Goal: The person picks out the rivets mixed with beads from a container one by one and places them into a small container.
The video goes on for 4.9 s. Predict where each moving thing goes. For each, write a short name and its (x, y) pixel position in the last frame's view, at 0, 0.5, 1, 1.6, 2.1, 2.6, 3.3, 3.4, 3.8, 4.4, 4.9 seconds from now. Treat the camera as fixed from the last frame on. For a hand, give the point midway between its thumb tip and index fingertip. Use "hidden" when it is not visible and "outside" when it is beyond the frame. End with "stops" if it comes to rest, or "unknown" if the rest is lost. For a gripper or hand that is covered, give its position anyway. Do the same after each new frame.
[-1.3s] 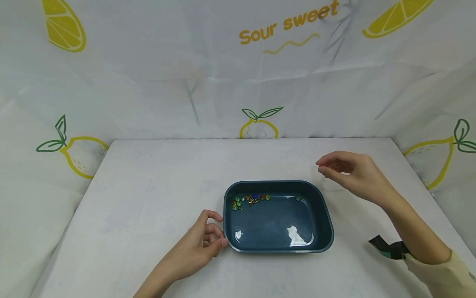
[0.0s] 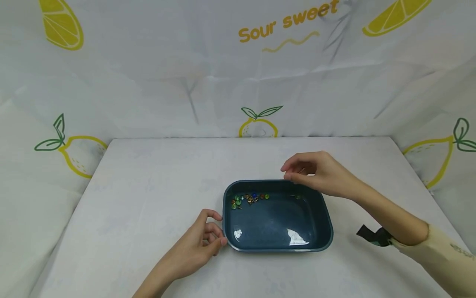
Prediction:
right hand: (291, 178) (282, 180) (273, 183) (263, 191) (256, 197) (249, 202) (247, 205) (248, 206) (247, 208) (244, 210) (245, 212)

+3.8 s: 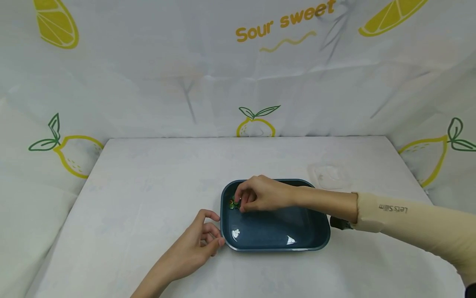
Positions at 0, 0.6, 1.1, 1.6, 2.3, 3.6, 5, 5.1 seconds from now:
right hand: (244, 208) (242, 210) (243, 212) (244, 214) (247, 218) (251, 219) (260, 206) (261, 205)

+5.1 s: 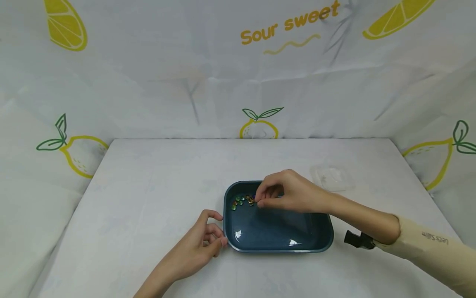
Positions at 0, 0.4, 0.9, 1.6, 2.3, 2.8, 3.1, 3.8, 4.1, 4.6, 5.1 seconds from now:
small metal rivet: (257, 204) (262, 196) (268, 191) (288, 176) (308, 168) (322, 161) (329, 159) (339, 157) (338, 158) (337, 161) (335, 163)
right hand: (265, 206) (270, 199) (277, 194) (298, 180) (318, 171) (331, 165) (339, 162) (348, 160) (348, 161) (346, 164) (344, 166)

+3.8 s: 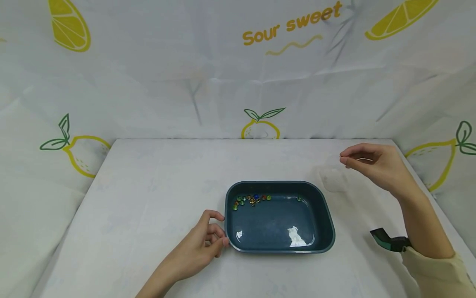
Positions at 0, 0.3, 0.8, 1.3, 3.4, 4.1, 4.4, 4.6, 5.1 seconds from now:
right hand: (350, 160) (350, 161) (348, 165) (345, 167) (346, 167) (343, 166) (339, 166) (336, 166) (325, 168)

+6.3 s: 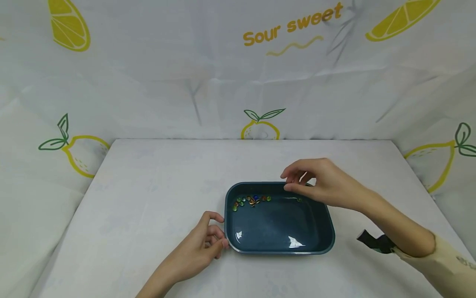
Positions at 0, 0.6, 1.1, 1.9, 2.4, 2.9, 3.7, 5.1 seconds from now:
right hand: (290, 187) (282, 191) (277, 193) (270, 196) (268, 197) (266, 199) (263, 203) (261, 208)

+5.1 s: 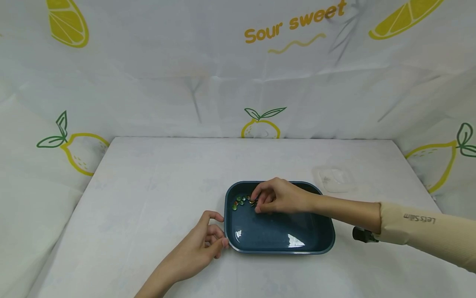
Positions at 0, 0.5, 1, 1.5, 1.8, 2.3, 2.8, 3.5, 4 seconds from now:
small metal rivet: (253, 204) hidden hidden hidden hidden hidden hidden (252, 216) (252, 215)
right hand: (261, 208) (261, 210) (260, 211) (260, 213) (260, 214) (257, 216) (257, 218) (259, 219) (259, 216)

